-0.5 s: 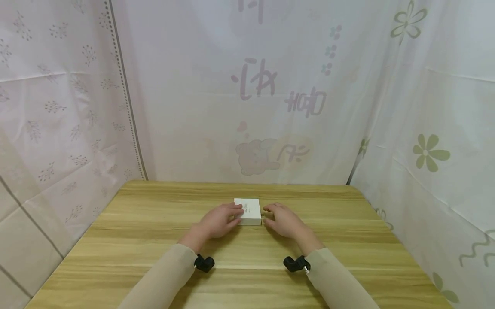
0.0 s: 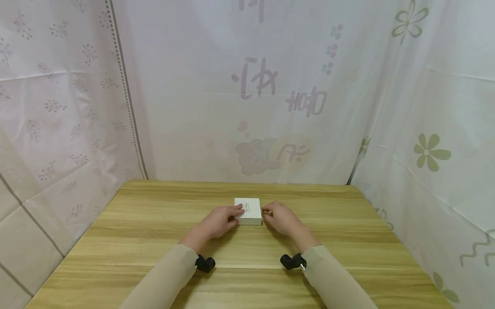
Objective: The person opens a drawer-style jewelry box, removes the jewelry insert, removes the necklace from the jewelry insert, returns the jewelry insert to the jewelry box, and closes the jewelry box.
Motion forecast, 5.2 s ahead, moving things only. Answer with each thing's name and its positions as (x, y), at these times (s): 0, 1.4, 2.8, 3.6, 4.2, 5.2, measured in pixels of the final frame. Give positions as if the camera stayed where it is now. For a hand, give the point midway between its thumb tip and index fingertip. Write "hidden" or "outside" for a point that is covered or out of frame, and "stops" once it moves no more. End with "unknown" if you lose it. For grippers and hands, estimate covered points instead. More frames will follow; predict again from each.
right hand: (270, 214) (270, 212) (275, 213) (277, 213) (278, 214) (282, 214)

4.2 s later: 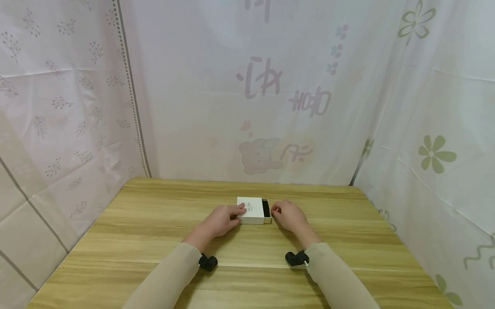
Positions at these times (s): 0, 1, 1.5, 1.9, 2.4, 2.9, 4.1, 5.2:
right hand: (281, 213) (285, 213) (287, 213) (288, 213) (290, 213) (292, 213) (295, 214) (289, 203)

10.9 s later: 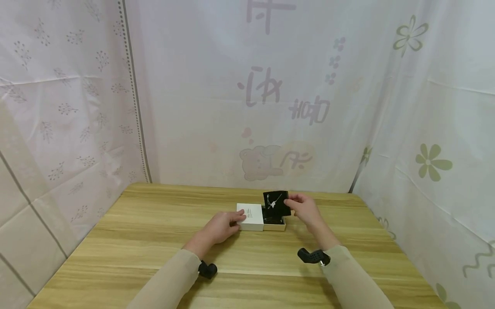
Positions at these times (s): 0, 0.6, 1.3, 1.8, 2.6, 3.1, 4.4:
black square jewelry insert: (276, 204) (274, 198) (273, 192) (270, 188) (262, 184) (257, 183) (252, 185)
silver pendant necklace: (273, 204) (271, 199) (269, 192) (267, 190) (258, 184) (253, 184) (249, 186)
right hand: (293, 200) (292, 194) (290, 188) (289, 186) (281, 180) (276, 180) (272, 183)

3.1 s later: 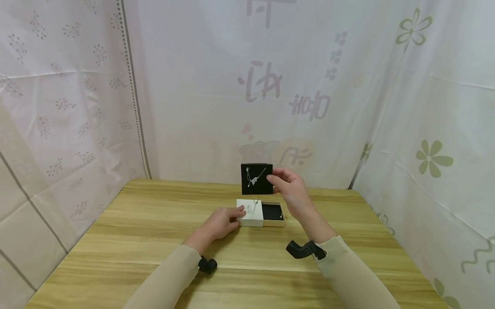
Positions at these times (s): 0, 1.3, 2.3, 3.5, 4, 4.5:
left hand: (252, 217) (250, 213) (242, 181) (260, 184) (259, 183) (260, 174)

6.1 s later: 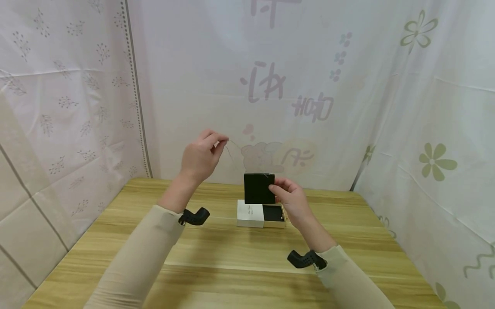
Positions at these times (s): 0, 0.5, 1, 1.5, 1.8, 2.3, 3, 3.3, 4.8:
silver pendant necklace: (234, 153) (228, 147) (226, 141) (220, 141) (222, 153) (213, 154) (204, 164) (201, 171) (185, 204)
left hand: (235, 142) (226, 138) (222, 134) (221, 137) (220, 142) (217, 151) (210, 162) (205, 167) (189, 188)

